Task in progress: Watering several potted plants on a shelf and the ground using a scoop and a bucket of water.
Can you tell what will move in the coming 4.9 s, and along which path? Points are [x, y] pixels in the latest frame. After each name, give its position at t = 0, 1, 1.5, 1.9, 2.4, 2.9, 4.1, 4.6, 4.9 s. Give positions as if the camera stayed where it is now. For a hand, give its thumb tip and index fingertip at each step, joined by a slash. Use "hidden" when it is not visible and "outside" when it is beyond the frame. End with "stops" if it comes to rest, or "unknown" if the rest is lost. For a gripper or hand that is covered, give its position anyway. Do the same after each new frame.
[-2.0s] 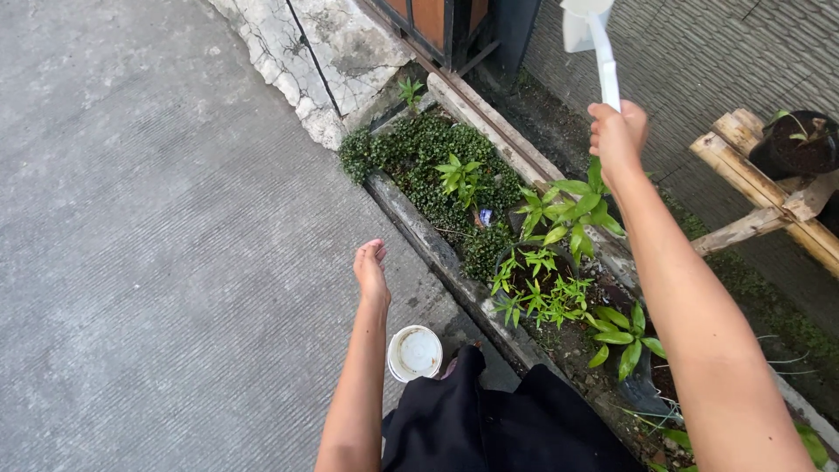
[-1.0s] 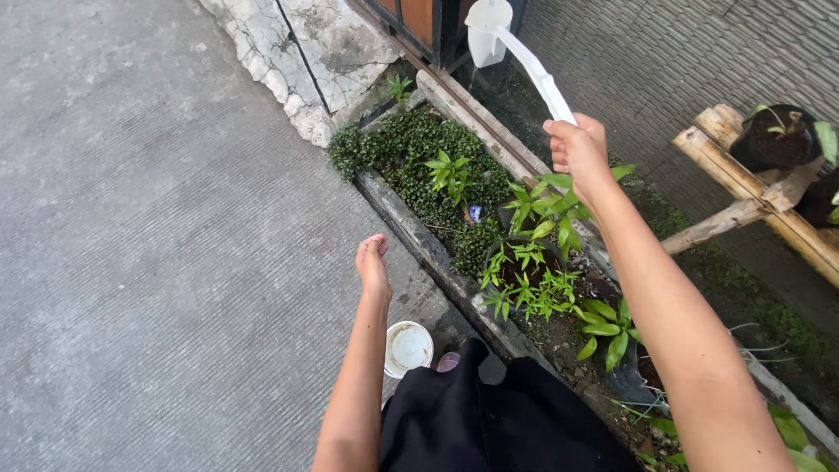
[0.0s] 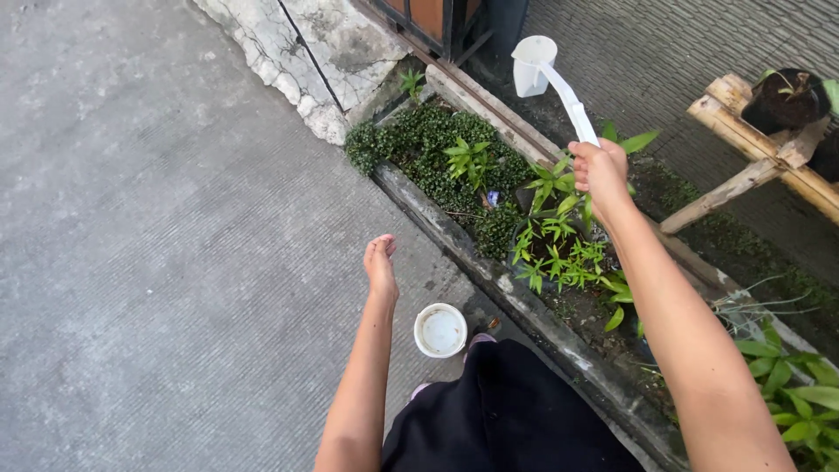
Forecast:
white long-handled plastic scoop: [552, 79] [491, 229] [457, 294] [430, 318] [432, 315] [428, 320] [679, 196] [724, 152] [725, 72]
left hand: [384, 238]/[390, 236] [359, 305]/[366, 303] [360, 335]/[367, 334] [358, 345]/[364, 345] [358, 350]/[362, 349] [363, 356]/[367, 354] [427, 300]/[435, 299] [447, 239]/[454, 240] [459, 218]/[466, 219]
right hand: [571, 146]/[583, 151] [532, 276]/[531, 294] [492, 317]/[494, 332] [442, 334]/[453, 339] [435, 342]/[443, 342] [435, 346]/[442, 346] [695, 286]/[680, 303] [736, 237]/[712, 256] [739, 184]/[711, 206]

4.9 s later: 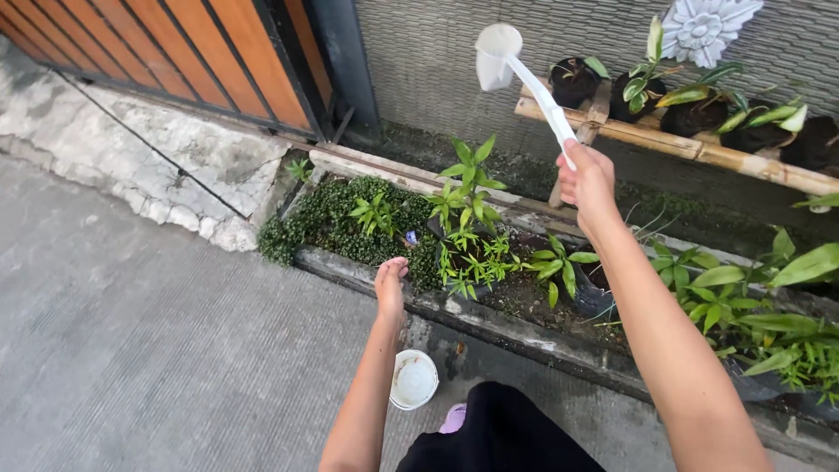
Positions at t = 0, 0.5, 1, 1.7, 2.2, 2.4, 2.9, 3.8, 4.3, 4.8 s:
white long-handled plastic scoop: [519, 73] [565, 88] [713, 142] [802, 127] [803, 135] [815, 148] [780, 168] [696, 164] [721, 179] [801, 203]
left hand: [396, 259]/[403, 258] [416, 252]/[422, 251] [479, 261]/[486, 262] [532, 279]/[537, 278] [533, 284]/[538, 282] [537, 283]/[542, 282] [544, 286]/[549, 284] [537, 290]/[541, 288] [537, 294]/[543, 291] [553, 294]/[557, 293]
right hand: [570, 141]/[562, 163] [609, 155]/[601, 177] [734, 203]/[722, 224] [825, 192]/[812, 214] [827, 188]/[815, 208] outside/[832, 213] [815, 207]/[805, 227] [740, 214]/[733, 233] [762, 224]/[756, 242] [823, 237]/[812, 258]

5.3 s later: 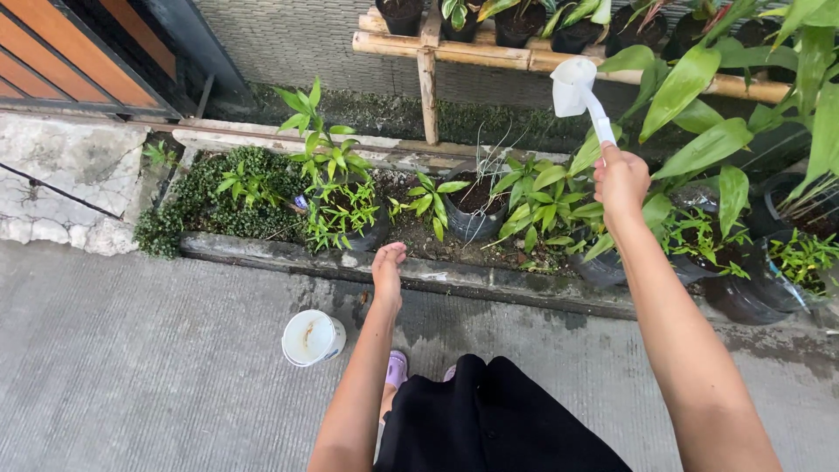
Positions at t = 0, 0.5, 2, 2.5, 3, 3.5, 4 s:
white long-handled plastic scoop: [585, 98] [574, 102] [268, 256] [263, 318] [291, 329] stops
left hand: [396, 246]/[402, 243] [388, 250]/[394, 248] [250, 371]/[256, 363] [222, 395]/[229, 389] [244, 393]/[249, 389] [249, 386]/[254, 382] [216, 331]/[224, 327]
right hand: [607, 141]/[600, 163] [595, 143]/[589, 163] [319, 256]/[331, 268] [296, 313]/[308, 319] [315, 339]/[329, 339] [315, 325]/[321, 320] [272, 257]/[272, 250]

